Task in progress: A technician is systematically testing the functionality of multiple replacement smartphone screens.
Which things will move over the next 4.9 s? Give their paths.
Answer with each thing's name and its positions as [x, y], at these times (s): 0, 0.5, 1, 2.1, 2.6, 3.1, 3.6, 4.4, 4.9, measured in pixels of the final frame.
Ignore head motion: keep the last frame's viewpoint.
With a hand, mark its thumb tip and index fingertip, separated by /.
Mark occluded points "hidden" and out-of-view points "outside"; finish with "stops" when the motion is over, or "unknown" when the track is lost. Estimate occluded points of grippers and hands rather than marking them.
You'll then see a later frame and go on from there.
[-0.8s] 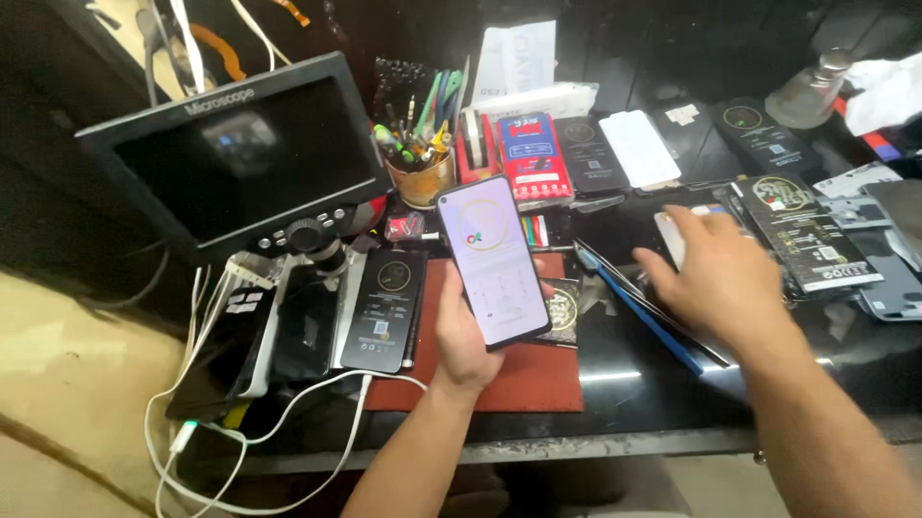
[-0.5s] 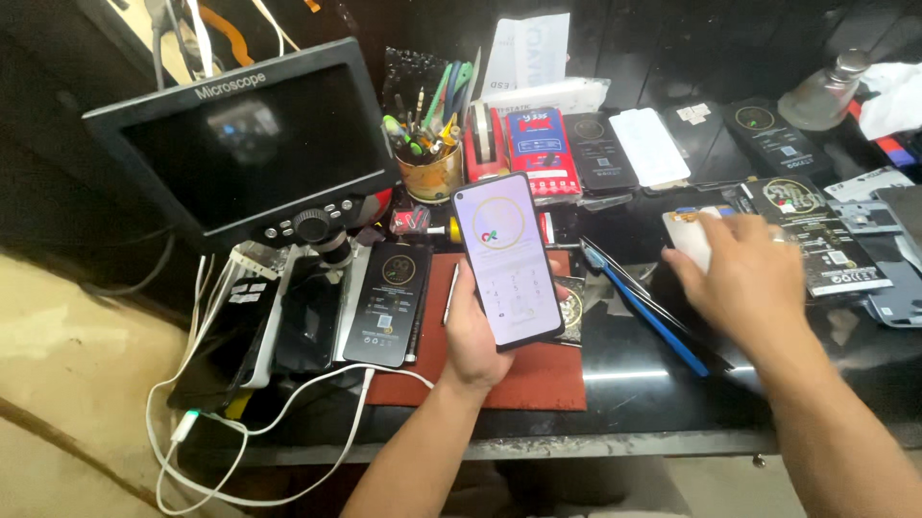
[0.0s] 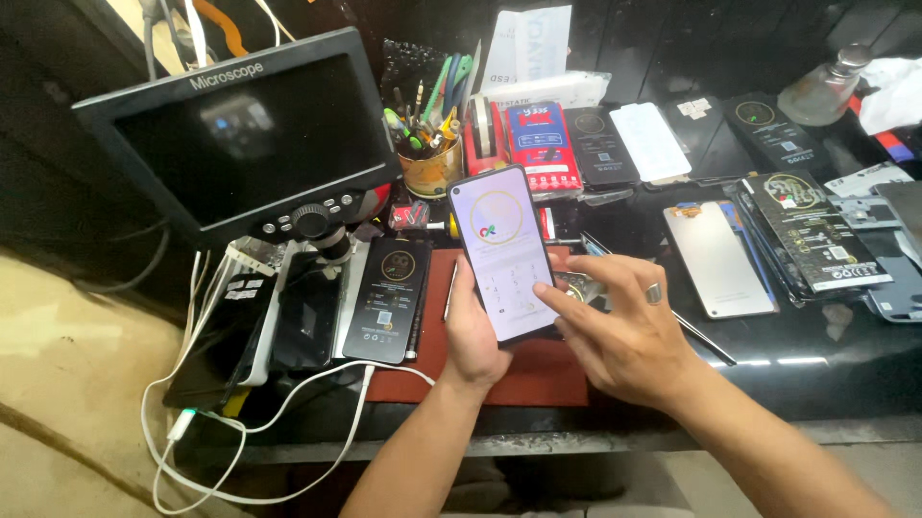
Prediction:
replacement screen with silver back and black front: [717, 259] [717, 259] [720, 254] [751, 234] [706, 245] [722, 253] stops
right hand: [562, 311]/[539, 290] [652, 247]/[675, 215] [674, 255]/[720, 248] [803, 208]/[712, 198] [678, 254]/[702, 244] [539, 347]/[543, 289] [502, 358]/[499, 307] [630, 215]/[621, 176] [577, 319]/[555, 307]

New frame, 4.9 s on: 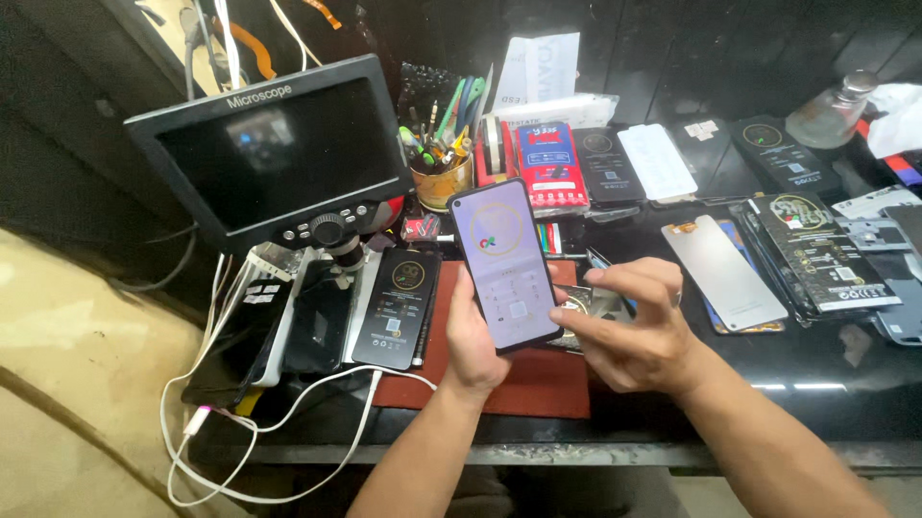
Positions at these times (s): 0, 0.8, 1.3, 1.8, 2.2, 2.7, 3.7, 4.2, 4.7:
left hand: [464, 267]/[528, 250] [462, 270]/[525, 251] [465, 270]/[522, 251] [464, 272]/[519, 250] [465, 268]/[523, 251] [475, 265]/[535, 256] [467, 268]/[536, 256] [471, 267]/[537, 256] [485, 266]/[534, 252]
right hand: [579, 333]/[558, 321] [594, 314]/[587, 269] [583, 318]/[581, 272] [580, 318]/[581, 272] [590, 298]/[602, 268] [557, 398]/[564, 316] [567, 317]/[580, 264] [557, 325]/[566, 279] [568, 307]/[575, 258]

